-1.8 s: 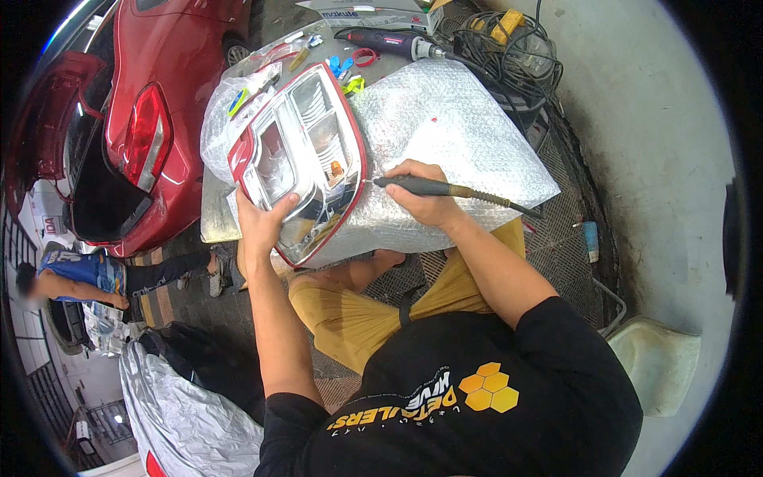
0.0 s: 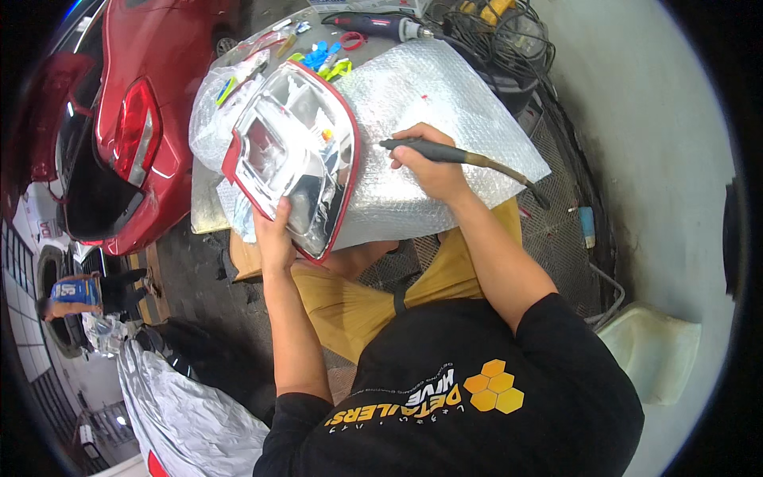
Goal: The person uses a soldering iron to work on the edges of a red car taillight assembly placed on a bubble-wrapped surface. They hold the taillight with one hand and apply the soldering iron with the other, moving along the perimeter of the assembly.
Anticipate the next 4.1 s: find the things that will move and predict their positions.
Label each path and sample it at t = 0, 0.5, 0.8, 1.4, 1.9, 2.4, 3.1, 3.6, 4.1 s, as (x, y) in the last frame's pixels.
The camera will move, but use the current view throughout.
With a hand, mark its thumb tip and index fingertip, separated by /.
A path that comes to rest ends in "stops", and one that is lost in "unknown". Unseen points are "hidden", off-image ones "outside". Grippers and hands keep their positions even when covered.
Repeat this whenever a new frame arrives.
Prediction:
black corded soldering iron: (434, 150) (425, 157) (417, 162) (417, 163) (418, 163) (418, 163) (414, 173) (413, 177) (411, 185)
right hand: (396, 153)/(392, 142) (389, 157)/(387, 146) (383, 162)/(382, 151) (384, 162)/(382, 152) (384, 161)/(384, 152) (384, 164)/(384, 153) (382, 175)/(382, 163) (381, 180)/(380, 168) (381, 185)/(379, 173)

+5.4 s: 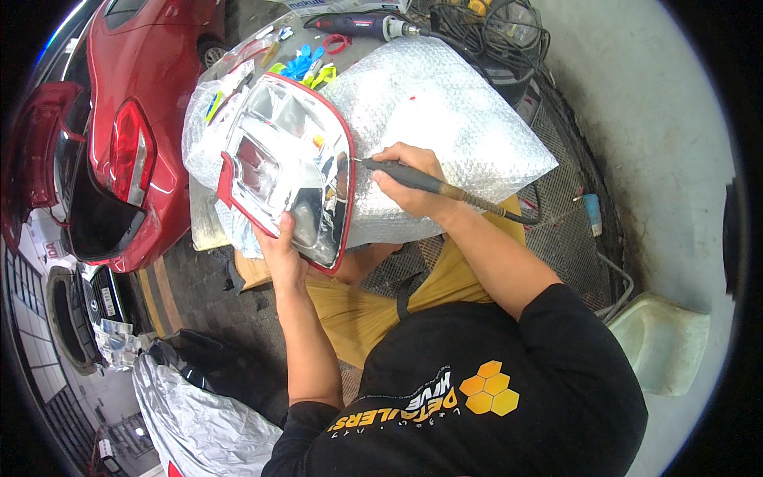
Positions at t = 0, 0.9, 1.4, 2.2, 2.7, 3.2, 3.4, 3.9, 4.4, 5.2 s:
black corded soldering iron: (410, 176) (411, 182) (409, 191) (408, 196) (409, 194) (406, 193) (408, 188) (408, 189) (408, 188) (438, 167)
left hand: (284, 212)/(260, 197) (287, 212)/(262, 197) (286, 212)/(262, 198) (284, 210)/(262, 195) (283, 209)/(264, 196) (279, 210)/(260, 196) (280, 210)/(260, 196) (281, 210)/(261, 197) (283, 210)/(262, 196) (273, 214)/(289, 189)
right hand: (377, 182)/(376, 168) (379, 182)/(379, 169) (377, 196)/(376, 183) (376, 203)/(375, 190) (377, 203)/(373, 190) (377, 200)/(373, 189) (377, 197)/(373, 184) (376, 192)/(374, 178) (377, 188)/(376, 173) (402, 170)/(393, 154)

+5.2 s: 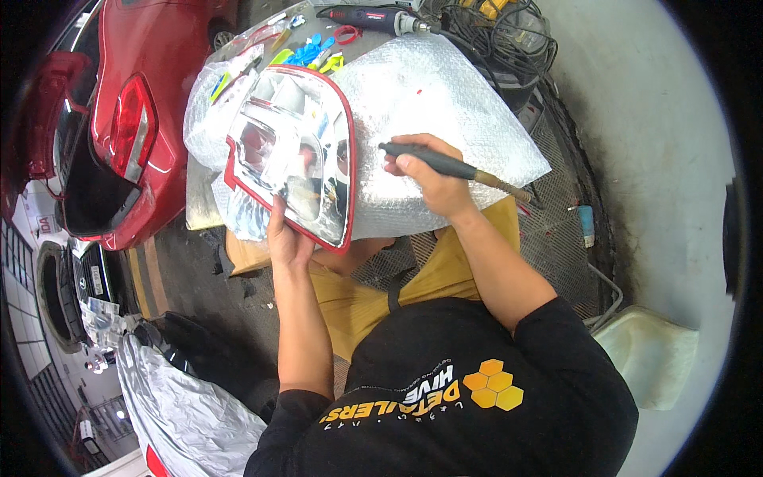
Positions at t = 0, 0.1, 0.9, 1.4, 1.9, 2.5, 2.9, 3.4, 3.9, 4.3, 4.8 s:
black corded soldering iron: (438, 161) (431, 176) (422, 184) (422, 188) (422, 193) (423, 195) (423, 193) (424, 191) (422, 191) (424, 185) (423, 184)
right hand: (402, 161)/(394, 145) (398, 174)/(392, 160) (387, 182)/(384, 169) (388, 188)/(386, 174) (389, 195)/(386, 182) (390, 199)/(387, 185) (390, 197)/(385, 182) (390, 198)/(386, 184) (388, 198)/(385, 184) (388, 187)/(386, 173) (389, 188)/(387, 174)

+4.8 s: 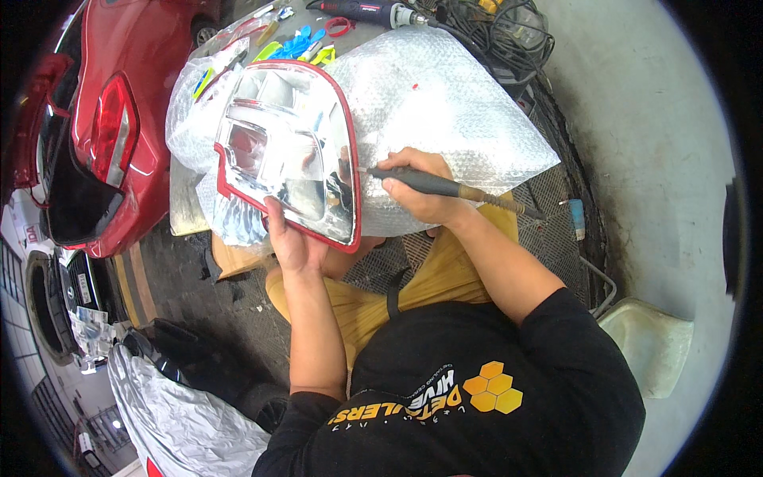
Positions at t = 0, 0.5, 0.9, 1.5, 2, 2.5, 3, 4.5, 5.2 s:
red-edged chrome taillight assembly: (291, 150) (290, 151) (290, 151) (289, 152) (270, 151) (262, 154) (262, 155) (290, 147) (287, 166)
black corded soldering iron: (423, 181) (424, 185) (423, 185) (440, 173) (462, 150) (457, 158) (440, 152) (435, 161) (421, 156)
right hand: (387, 186)/(384, 171) (389, 197)/(384, 182) (388, 194)/(383, 179) (403, 172)/(395, 161) (434, 144)/(419, 132) (428, 152)/(413, 139) (405, 154)/(387, 133) (405, 168)/(390, 148) (394, 166)/(381, 145)

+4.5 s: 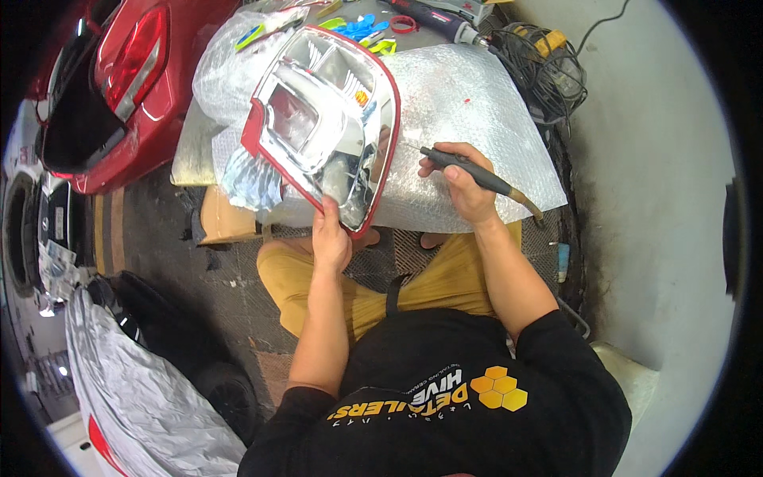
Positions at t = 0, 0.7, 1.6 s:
red-edged chrome taillight assembly: (328, 123) (324, 139) (319, 134)
black corded soldering iron: (473, 171) (462, 162) (440, 164)
left hand: (319, 196)/(339, 183) (303, 186)/(340, 172) (299, 189)/(339, 178)
right hand: (446, 170)/(433, 148) (436, 165)/(426, 143) (408, 168)/(399, 150)

